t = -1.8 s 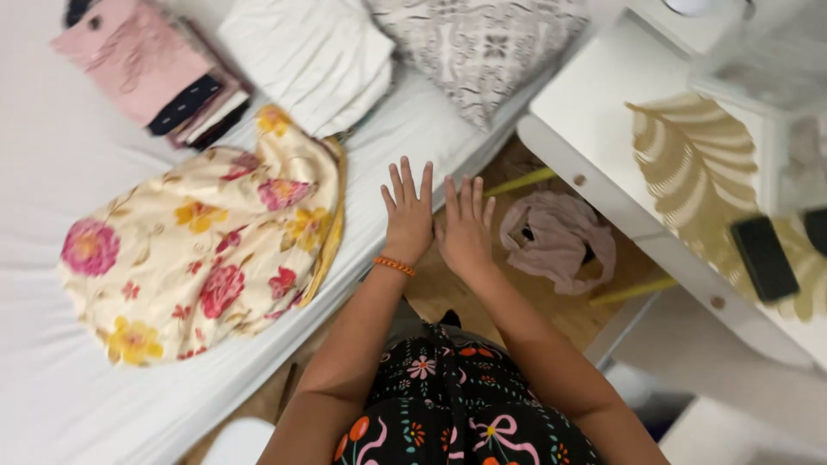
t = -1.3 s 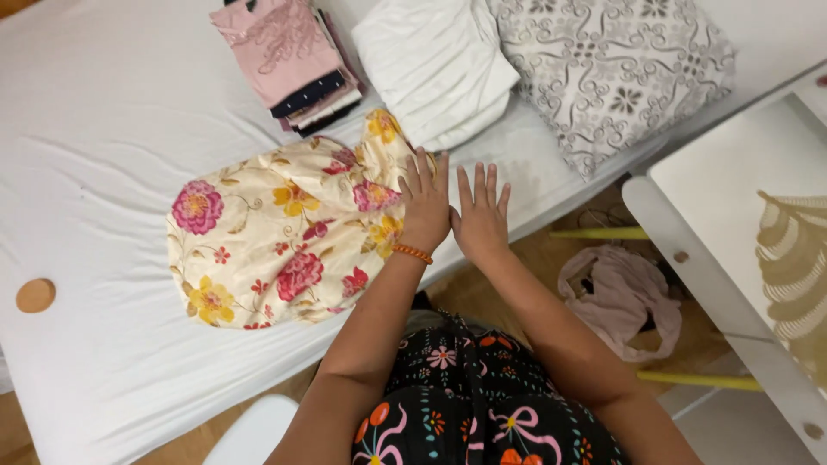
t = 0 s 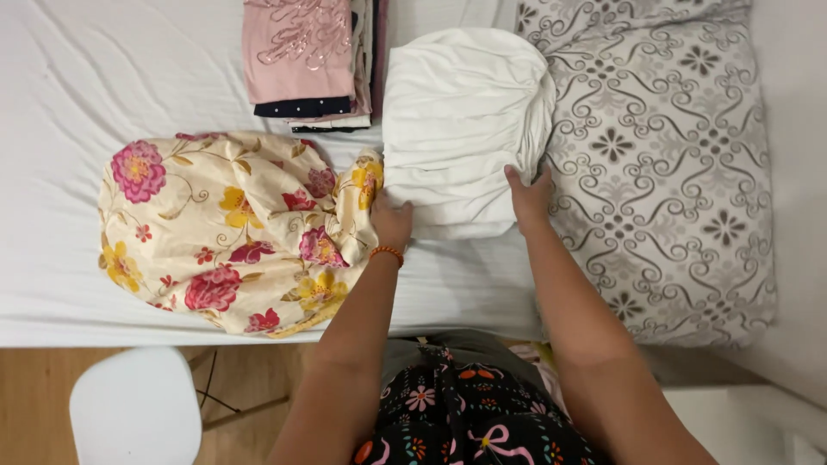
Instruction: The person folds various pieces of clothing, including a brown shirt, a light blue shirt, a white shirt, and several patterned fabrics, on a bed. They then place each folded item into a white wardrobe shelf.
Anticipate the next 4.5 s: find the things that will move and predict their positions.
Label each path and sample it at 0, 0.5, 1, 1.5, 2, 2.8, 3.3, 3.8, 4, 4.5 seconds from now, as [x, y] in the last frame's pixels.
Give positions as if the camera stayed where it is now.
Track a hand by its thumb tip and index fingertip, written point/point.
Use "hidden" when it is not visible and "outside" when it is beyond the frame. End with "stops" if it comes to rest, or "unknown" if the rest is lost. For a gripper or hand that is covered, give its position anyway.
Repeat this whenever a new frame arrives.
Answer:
white folded sheet: [465, 132] [472, 127] [480, 119] [476, 142] [477, 206] [469, 208] [467, 210] [517, 195] [554, 197] [488, 233]
left hand: [411, 202]/[384, 186] [419, 178]/[400, 180] [437, 150]/[443, 147] [434, 200]/[445, 190] [402, 199]/[417, 203] [418, 227]/[400, 219] [427, 224]/[417, 226] [519, 234]/[496, 187] [572, 248]/[551, 177] [497, 239]/[502, 197]
right hand: [507, 169]/[547, 162] [513, 166]/[532, 167] [541, 187]/[510, 194] [504, 162]/[498, 148] [491, 261]/[491, 253] [496, 211]/[560, 178] [506, 223]/[518, 211] [534, 229]/[518, 223] [541, 233]/[525, 223] [557, 249]/[536, 231]

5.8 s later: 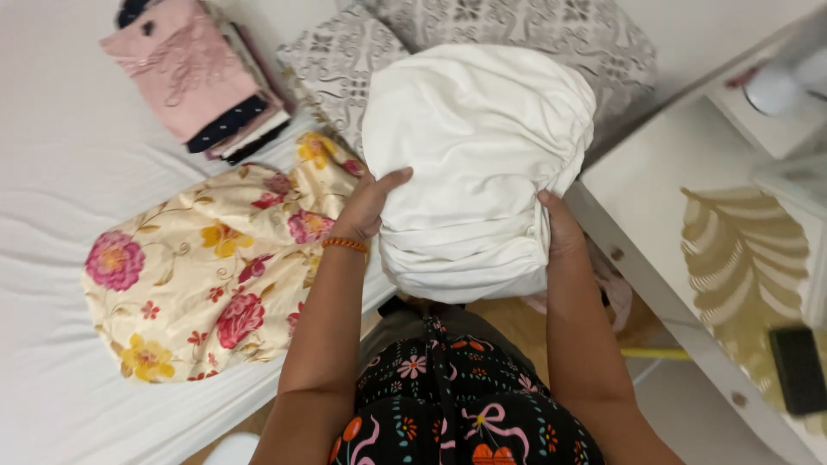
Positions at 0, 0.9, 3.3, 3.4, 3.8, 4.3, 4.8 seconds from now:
white folded sheet: [474, 168] [633, 453] outside outside outside outside outside
left hand: [409, 173]/[406, 152] [620, 376]/[617, 345] unknown
right hand: [538, 193]/[523, 177] outside unknown

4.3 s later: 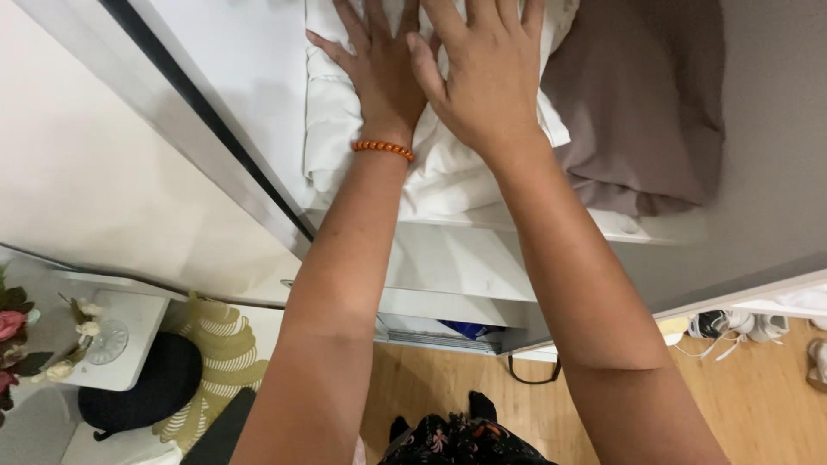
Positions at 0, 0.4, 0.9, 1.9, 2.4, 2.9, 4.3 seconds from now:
white folded sheet: [429, 116] [436, 117] [426, 136] [421, 95] [422, 147] [445, 174] hidden
left hand: [435, 24]/outside [433, 29]/outside [442, 186]/[421, 71] [370, 136]/[402, 80] [422, 173]/[411, 113] [386, 321]/[363, 283] outside
right hand: [427, 41]/outside [462, 54]/[463, 7] [441, 96]/[456, 33] [431, 157]/[411, 86] [421, 194]/[441, 126] [395, 327]/[380, 286] outside

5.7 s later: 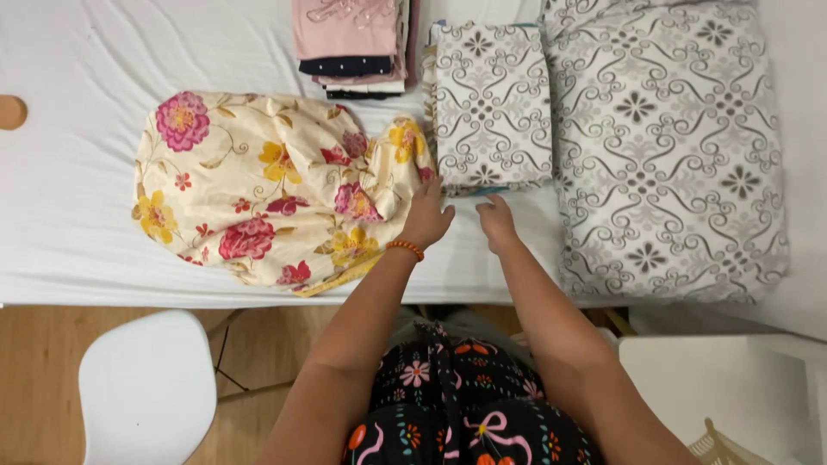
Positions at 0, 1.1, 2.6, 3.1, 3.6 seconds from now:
white and gray swirl-patterned cloth: [492, 106] [494, 110] [510, 135] [374, 178] [284, 351]
left hand: [453, 207]/[438, 174] [459, 157]/[433, 155] [393, 152]/[418, 154] [308, 241]/[310, 228] [242, 443]/[249, 420]
right hand: [478, 204]/[487, 193] [482, 176]/[477, 177] [506, 144]/[494, 121] [390, 209]/[369, 193] [301, 371]/[267, 363]

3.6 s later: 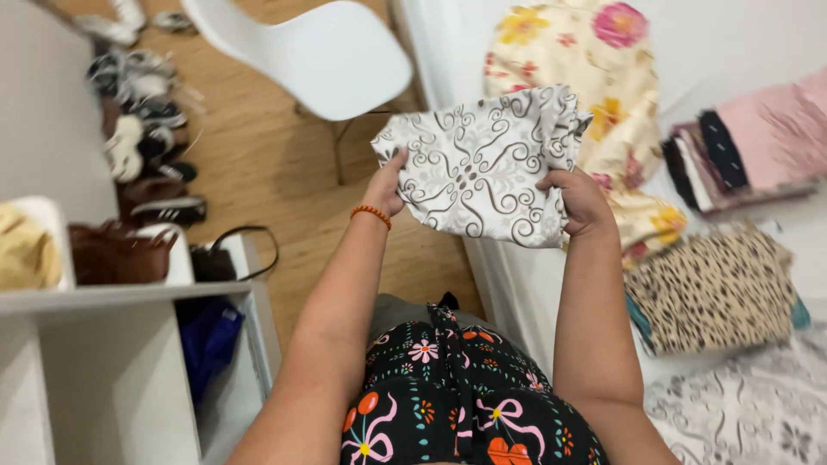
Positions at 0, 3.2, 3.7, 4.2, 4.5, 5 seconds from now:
white and gray swirl-patterned cloth: [481, 168] outside outside outside outside outside
right hand: [542, 186]/[530, 154] outside outside outside outside outside

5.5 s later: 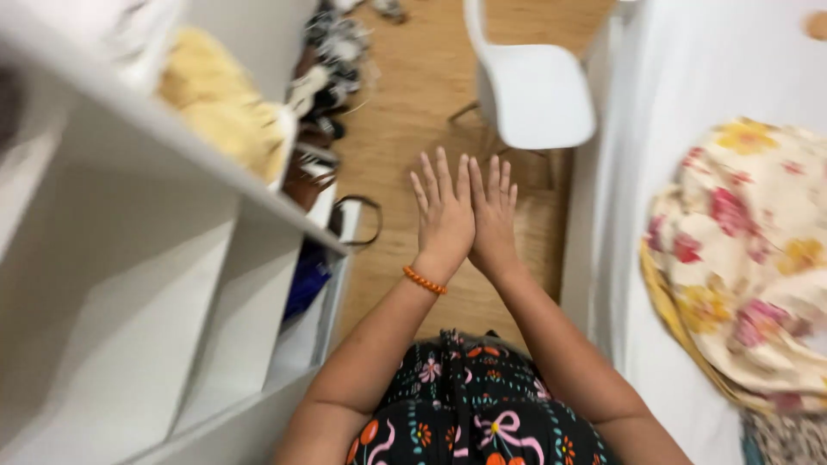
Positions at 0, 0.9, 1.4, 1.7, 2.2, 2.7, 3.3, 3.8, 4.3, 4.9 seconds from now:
beige leopard-print cloth: [788, 442] [788, 442] [788, 442] [788, 442] outside outside outside outside outside [708, 328]
left hand: [465, 197]/[461, 156] [788, 335]/outside [807, 438]/outside outside outside outside outside outside outside [751, 262]/[772, 271]
right hand: [452, 210]/[476, 160] [770, 341]/outside [799, 438]/outside outside outside outside outside outside outside outside

